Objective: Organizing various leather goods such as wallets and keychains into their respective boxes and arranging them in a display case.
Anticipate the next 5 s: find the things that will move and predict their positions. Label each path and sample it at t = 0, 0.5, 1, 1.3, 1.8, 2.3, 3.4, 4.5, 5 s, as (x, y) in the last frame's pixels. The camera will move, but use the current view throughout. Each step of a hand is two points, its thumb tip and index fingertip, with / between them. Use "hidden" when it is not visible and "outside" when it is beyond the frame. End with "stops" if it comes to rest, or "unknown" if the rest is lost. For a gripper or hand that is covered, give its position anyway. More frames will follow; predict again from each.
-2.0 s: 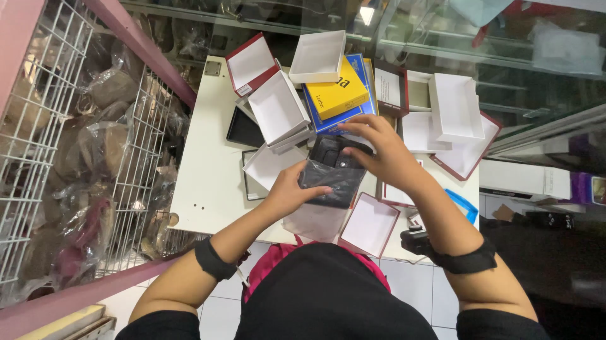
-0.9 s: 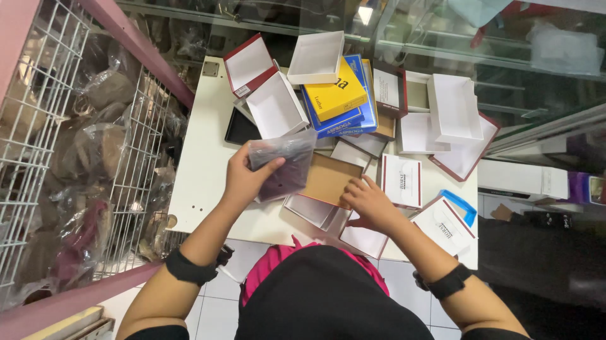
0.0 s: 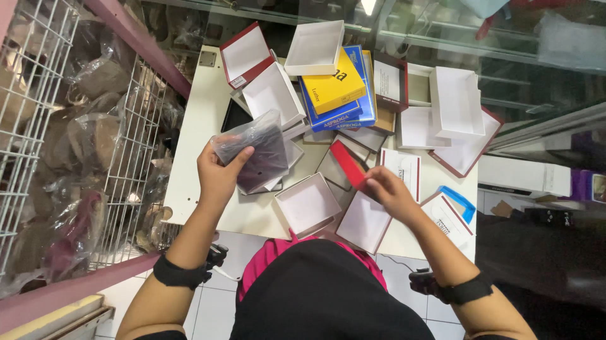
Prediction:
black wallet in clear plastic sleeve: (256, 155) (267, 159) (305, 195) (300, 190) (305, 186) (312, 186) (314, 189) (299, 186) (294, 178)
red box base with brown interior: (350, 166) (323, 188) (333, 190) (329, 186) (328, 185) (315, 187) (314, 192) (299, 189) (293, 180)
red and black gradient box lid: (383, 119) (383, 119) (383, 119) (383, 119) (383, 119) (383, 119) (383, 119) (383, 111) (377, 166)
left hand: (250, 150)/(239, 139) (261, 156)/(249, 147) (297, 176)/(293, 168) (276, 175)/(276, 167) (276, 189)/(273, 188) (289, 189)/(282, 185) (292, 199)/(285, 179) (276, 184)/(269, 170) (270, 177)/(276, 161)
right hand: (370, 181)/(366, 178) (346, 225)/(339, 220) (344, 222)/(336, 219) (347, 217)/(339, 214) (331, 218)/(330, 192) (329, 214)/(331, 189) (334, 205)/(344, 181) (384, 136)/(387, 125) (409, 178)/(412, 167)

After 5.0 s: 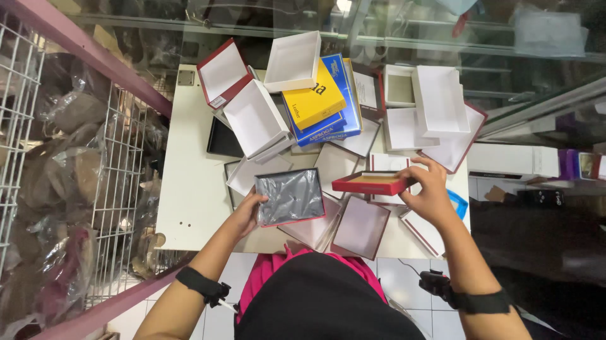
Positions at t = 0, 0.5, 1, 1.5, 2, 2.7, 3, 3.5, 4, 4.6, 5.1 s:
red box base with brown interior: (290, 199) (280, 201) (274, 206) (274, 201) (275, 197) (275, 215) (276, 215) hidden hidden hidden hidden
red and black gradient box lid: (371, 182) (330, 187) (306, 195) (307, 193) (310, 190) (309, 206) (310, 206) (304, 203) (311, 211) (365, 225) (499, 266)
left hand: (266, 199)/(271, 181) (277, 201)/(269, 170) (259, 183)/(273, 173) (259, 191)/(265, 166) (277, 215)/(259, 163) (283, 207)/(276, 180) (281, 202)/(270, 172) (272, 191)/(271, 172) (275, 183)/(292, 188) (329, 237)/(332, 192) (467, 253)/(458, 217)
right hand: (405, 189)/(406, 178) (365, 184)/(357, 174) (337, 184)/(332, 175) (338, 183)/(334, 173) (340, 183)/(334, 175) (332, 188)/(332, 174) (333, 189)/(334, 175) (337, 178)/(328, 181) (345, 180)/(334, 187) (414, 212)/(387, 211) (559, 282)/(530, 254)

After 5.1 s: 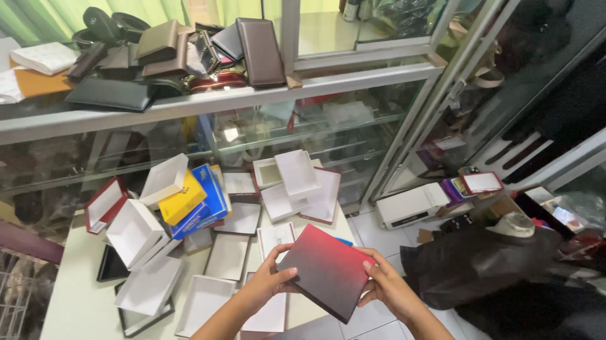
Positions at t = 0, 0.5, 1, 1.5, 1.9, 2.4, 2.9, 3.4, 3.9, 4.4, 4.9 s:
red and black gradient box lid: (328, 271) (362, 223) (402, 172) (468, 82) outside outside outside outside outside outside (345, 29)
left hand: (295, 269)/(295, 246) (325, 205)/(326, 194) (363, 160)/(358, 151) (447, 102)/(401, 85) (457, 39)/outside outside outside outside outside outside (335, 35)/(300, 19)
right hand: (366, 262)/(352, 252) (392, 255)/(398, 213) (437, 191)/(435, 173) (498, 103)/(502, 84) (478, 32)/(484, 6) outside outside outside outside outside (384, 25)/outside

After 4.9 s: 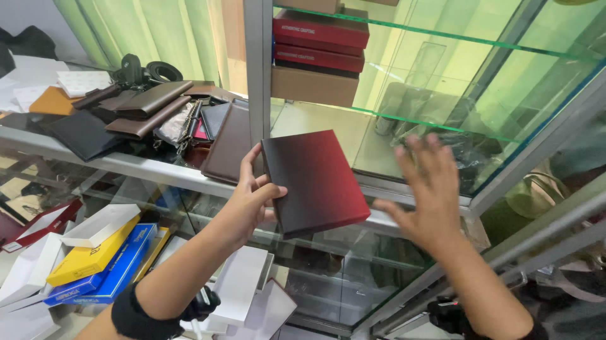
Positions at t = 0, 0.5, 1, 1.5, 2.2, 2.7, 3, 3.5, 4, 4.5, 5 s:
red and black gradient box lid: (314, 181) (309, 176) (354, 192) (367, 180) (358, 181) (360, 185) (360, 185) (384, 213) (431, 173) (400, 206) (395, 209)
sliding glass door with clear handle: (459, 90) (470, 88) (409, 57) (380, 36) (400, 36) stops
sliding glass door with yellow sticker: (478, 94) (478, 94) (478, 94) (478, 94) (472, 34) (456, 46) (453, 46) (452, 58) (432, 58) (442, 62) (442, 64)
left hand: (281, 191)/(258, 146) (270, 180)/(255, 144) (309, 174)/(311, 136) (324, 162)/(324, 125) (316, 168)/(312, 132) (320, 173)/(316, 137) (322, 176)/(316, 140) (348, 197)/(342, 164) (386, 166)/(371, 131) (363, 196)/(352, 159) (359, 197)/(349, 161)
right hand: (380, 195)/(403, 149) (442, 152)/(534, 115) (377, 126)/(458, 84) (391, 125)/(424, 90) (406, 124)/(466, 78) (469, 112)/(509, 81) (462, 112)/(507, 82) (456, 125)/(500, 96) (478, 129)/(477, 116) (476, 116)/(480, 107) (475, 116)/(479, 109)

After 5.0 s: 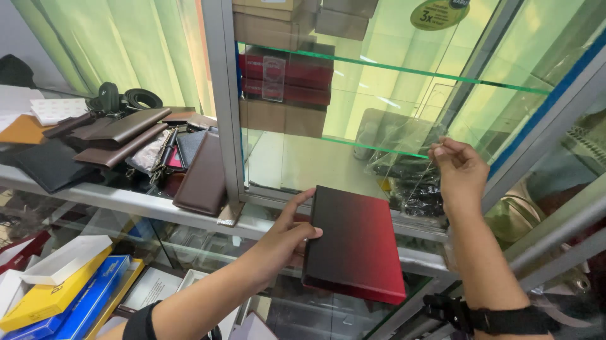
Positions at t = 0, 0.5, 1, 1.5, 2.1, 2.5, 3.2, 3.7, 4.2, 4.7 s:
red and black gradient box lid: (354, 243) (351, 243) (341, 240) (340, 242) (336, 239) (340, 242) (326, 231) (299, 229) (259, 225) (255, 230)
sliding glass door with clear handle: (333, 93) (333, 93) (347, 94) (327, 91) (324, 94) (324, 94) (324, 94) (324, 94) (324, 94) (333, 96)
sliding glass door with yellow sticker: (402, 99) (399, 96) (407, 98) (411, 101) (411, 99) (407, 101) (433, 103) (451, 113) (417, 119) (417, 119)
left hand: (316, 231)/(311, 192) (314, 233)/(308, 194) (305, 231)/(299, 193) (304, 232)/(297, 195) (301, 231)/(295, 195) (306, 231)/(301, 196) (289, 226)/(284, 191) (258, 224)/(257, 188) (212, 229)/(213, 188) (207, 234)/(207, 194)
right hand: (438, 149)/(442, 141) (392, 145)/(401, 137) (416, 146)/(420, 140) (391, 144)/(396, 138) (447, 143)/(463, 127) (439, 147)/(443, 139) (456, 154)/(478, 134) (413, 171)/(440, 133) (368, 173)/(387, 130) (349, 166)/(360, 120)

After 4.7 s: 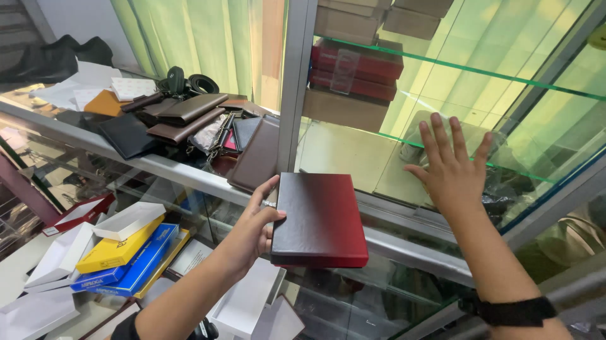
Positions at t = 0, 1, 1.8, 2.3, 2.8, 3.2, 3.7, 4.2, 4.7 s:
red and black gradient box lid: (318, 218) (311, 228) (299, 228) (303, 230) (302, 229) (304, 230) (305, 233) (306, 230) (310, 211)
sliding glass door with clear handle: (407, 99) (480, 119) (459, 117) stops
left hand: (278, 215)/(277, 181) (272, 228)/(269, 191) (263, 227)/(259, 196) (267, 226)/(263, 196) (266, 226)/(262, 197) (269, 227)/(264, 198) (269, 228)/(264, 199) (272, 228)/(266, 197) (278, 203)/(279, 180)
right hand: (407, 170)/(424, 125) (347, 157)/(333, 124) (335, 124)/(325, 98) (331, 125)/(327, 93) (331, 127)/(327, 97) (327, 126)/(323, 97) (325, 127)/(323, 95) (351, 117)/(352, 95) (364, 118)/(360, 107)

